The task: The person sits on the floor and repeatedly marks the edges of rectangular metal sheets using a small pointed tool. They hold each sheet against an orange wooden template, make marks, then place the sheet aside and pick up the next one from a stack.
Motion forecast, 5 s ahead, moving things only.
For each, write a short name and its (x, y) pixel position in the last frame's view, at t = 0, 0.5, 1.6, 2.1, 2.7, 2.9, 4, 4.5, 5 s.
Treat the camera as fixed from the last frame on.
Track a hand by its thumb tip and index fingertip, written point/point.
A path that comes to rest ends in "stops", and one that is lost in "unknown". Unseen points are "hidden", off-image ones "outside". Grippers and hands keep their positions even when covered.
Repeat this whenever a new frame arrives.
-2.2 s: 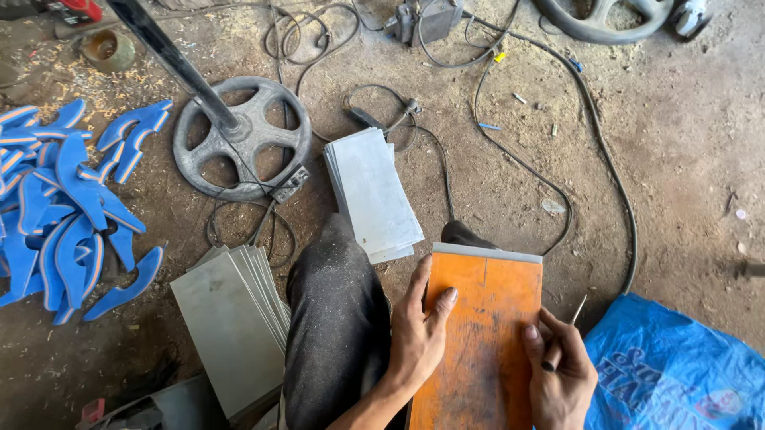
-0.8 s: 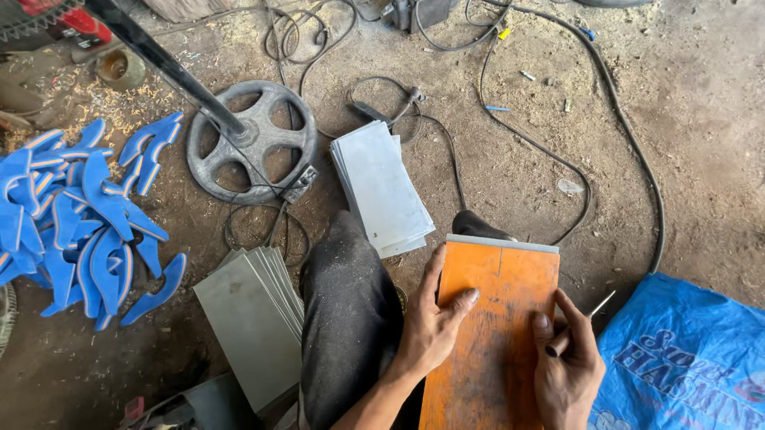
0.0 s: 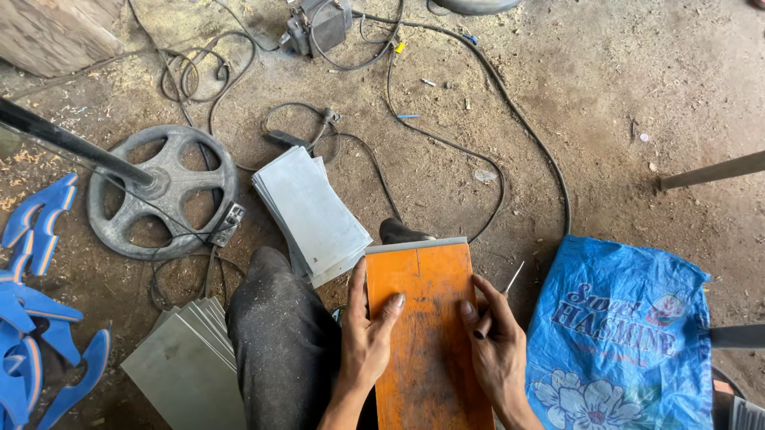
orange wooden template: (428, 338) (434, 344) (438, 344) (438, 338) (433, 239) (430, 303) (441, 337) (430, 342) (448, 343)
pointed scribing tool: (493, 311) (565, 280) (477, 237) (479, 208) (588, 309) (551, 299) (502, 294) (496, 301) (523, 247)
gray rectangular metal sheet: (416, 245) (424, 247) (417, 246) (446, 207) hidden hidden (428, 244) (421, 248) (430, 247)
left hand: (398, 297)/(361, 260) (406, 297)/(371, 259) (413, 300)/(380, 259) (453, 271)/(430, 211) (327, 235)/(317, 225) (352, 243)/(331, 228) (402, 301)/(369, 265) (394, 305)/(361, 268) (413, 303)/(380, 265)
right hand: (464, 308)/(478, 280) (539, 255)/(527, 230) (446, 239)/(453, 235) (456, 226)/(443, 204) (566, 281)/(557, 279) (532, 287)/(530, 265) (477, 288)/(493, 260) (469, 292)/(485, 266) (487, 238)/(490, 238)

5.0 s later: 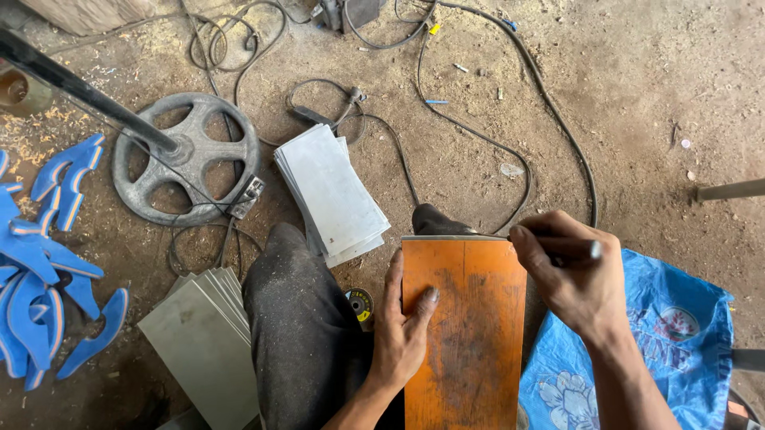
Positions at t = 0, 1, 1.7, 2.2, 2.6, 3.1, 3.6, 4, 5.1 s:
orange wooden template: (464, 337) (461, 335) (405, 271) (376, 341) (370, 348) (367, 354) (431, 334) (429, 329) (428, 325)
pointed scribing tool: (556, 246) (542, 210) (540, 290) (526, 349) (525, 340) (524, 344) (555, 292) stops
gray rectangular metal sheet: (454, 238) (465, 231) (495, 223) (380, 251) (373, 260) (371, 269) (429, 250) stops
left hand: (431, 293)/(400, 251) (432, 287)/(403, 239) (331, 268)/(279, 237) (314, 342)/(267, 313) (302, 346)/(252, 315) (301, 350)/(247, 322) (334, 326)/(273, 302) stops
right hand: (518, 233)/(520, 233) (505, 204)/(500, 188) (516, 275)/(515, 268) (495, 346)/(510, 326) (496, 336)/(509, 319) (498, 342)/(510, 324) (520, 304)/(527, 288) (520, 305)/(528, 294) (529, 304)/(545, 295)

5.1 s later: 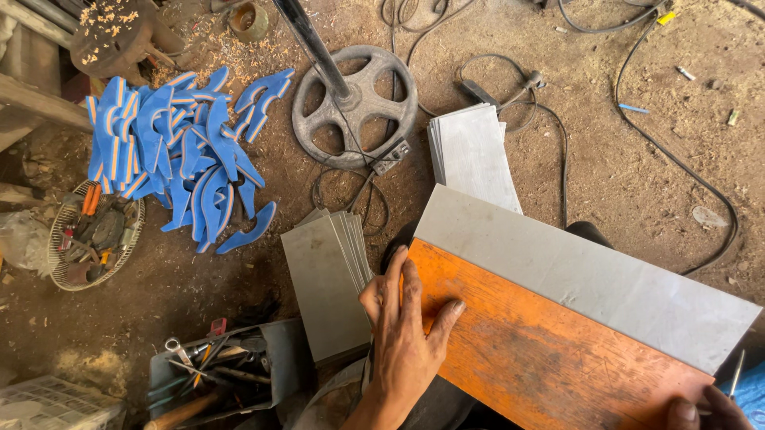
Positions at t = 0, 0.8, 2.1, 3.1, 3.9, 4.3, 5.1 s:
orange wooden template: (550, 352) (492, 343) (486, 344) (542, 354) (527, 335) (527, 337) (502, 346)
pointed scribing tool: (734, 385) (676, 405) (699, 427) (722, 377) (531, 252) (511, 251) outside
gray rectangular metal sheet: (583, 275) (537, 256) (543, 266) (581, 277) (627, 298) (619, 300) (549, 264)
left hand: (462, 310)/(410, 265) (437, 299)/(398, 258) (413, 306)/(379, 260) (457, 307)/(433, 270) (534, 347)/(477, 282) (526, 342)/(475, 280) (510, 347)/(455, 283)
right hand: (685, 385)/(711, 384) (644, 399)/(671, 390) (653, 410)/(677, 400) (680, 397)/(698, 399) (505, 253)/(514, 245) (483, 250)/(489, 244) (730, 380)/(738, 370)

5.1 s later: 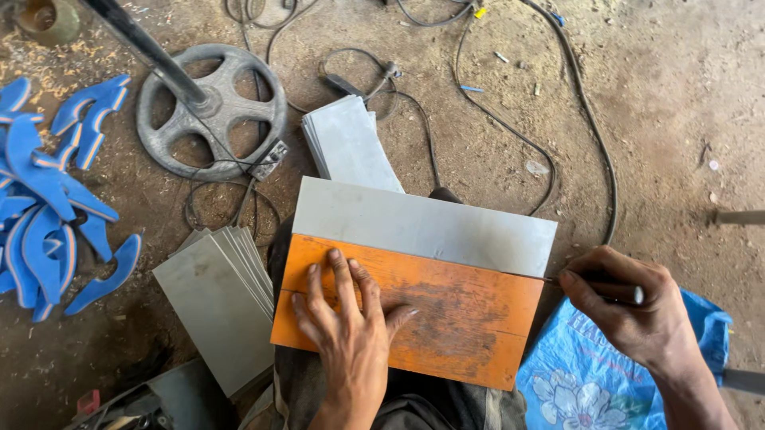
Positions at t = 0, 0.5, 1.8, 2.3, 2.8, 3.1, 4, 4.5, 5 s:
orange wooden template: (406, 313) (404, 312) (420, 366) (420, 366) (420, 366) (420, 366) (465, 379) (546, 288) (479, 301)
pointed scribing tool: (598, 289) (604, 294) (436, 227) (524, 230) (513, 231) (504, 227) (454, 293) (659, 299) (563, 315)
gray rectangular metal sheet: (424, 227) (426, 228) (208, 212) (204, 311) (210, 305) stops
gray rectangular metal sheet: (354, 146) (354, 146) (354, 146) (354, 146) (360, 161) (344, 153) (341, 289) (315, 298) (427, 218)
left hand: (414, 312)/(353, 268) (409, 313)/(353, 268) (162, 213)/(158, 198) (245, 249)/(225, 251) (370, 200)/(346, 198) (342, 176)/(341, 176) (283, 212)/(280, 192) (225, 241)/(216, 217) (449, 254)/(411, 202)
right hand: (564, 284)/(568, 274) (573, 288)/(577, 282) (423, 233)/(416, 219) (514, 228)/(511, 229) (504, 239)/(502, 236) (495, 226)/(492, 216) (432, 345)/(430, 306) (600, 305)/(603, 301) (527, 311)/(527, 316)

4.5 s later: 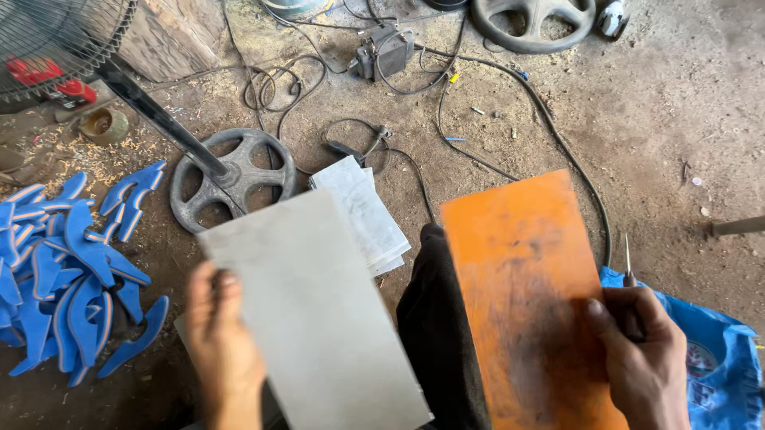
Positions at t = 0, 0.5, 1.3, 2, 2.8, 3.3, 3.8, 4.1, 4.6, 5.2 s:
orange wooden template: (535, 305) (476, 324) (457, 338) (463, 332) (457, 333) (461, 335) (464, 332) stops
pointed scribing tool: (631, 299) (557, 330) (541, 304) (550, 307) (544, 305) (595, 286) (535, 237) (532, 232) (528, 230) (529, 224)
gray rectangular metal sheet: (317, 322) (414, 248) (448, 236) (457, 234) (450, 232) (457, 234) (452, 230) stops
left hand: (240, 277)/(233, 259) (434, 276)/(399, 236) (425, 295)/(399, 261) (438, 297)/(405, 258) (427, 294)/(400, 256) (434, 298)/(405, 259) (438, 294)/(410, 254) stops
right hand: (581, 312)/(584, 307) (523, 329)/(525, 336) (497, 324)/(512, 296) (501, 327)/(518, 297) (495, 326)/(512, 297) (574, 283)/(573, 255) (503, 234)/(509, 229) (497, 230)/(502, 226) stops

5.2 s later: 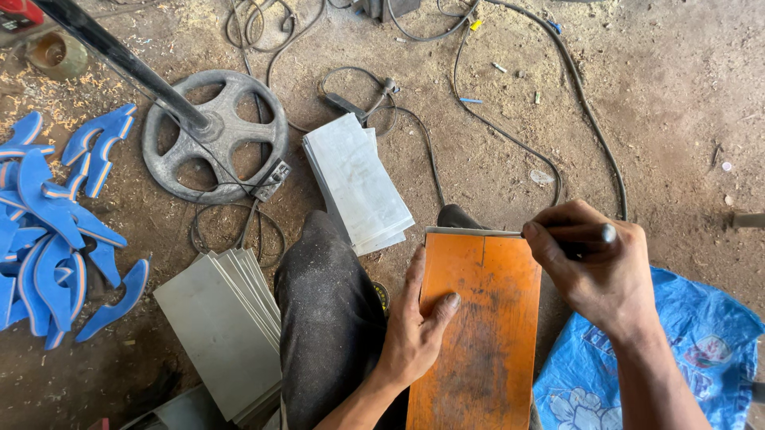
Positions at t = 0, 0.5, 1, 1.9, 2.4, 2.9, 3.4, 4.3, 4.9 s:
orange wooden template: (476, 334) (477, 335) (532, 219) (475, 334) (483, 331) (469, 332) (464, 333) (482, 339) (483, 339)
pointed scribing tool: (571, 233) (569, 220) (757, 232) (554, 301) (565, 300) (549, 302) (544, 303) (584, 260) (576, 232)
gray rectangular metal sheet: (473, 232) (485, 232) (750, 186) (513, 236) (489, 235) (473, 234) (470, 236) (477, 238) (477, 236)
left hand: (452, 297)/(424, 247) (452, 298)/(424, 246) (462, 278)/(458, 260) (436, 294)/(414, 253) (447, 297)/(423, 254) (432, 294)/(407, 252) (433, 297)/(407, 252) (450, 298)/(424, 253) (450, 298)/(425, 254)
right hand: (531, 233)/(536, 230) (529, 210)/(521, 190) (719, 203)/(699, 210) (526, 292)/(547, 265) (529, 295)/(556, 265) (513, 293)/(540, 262) (516, 295)/(540, 264) (539, 245)/(545, 246) (533, 217)/(539, 209)

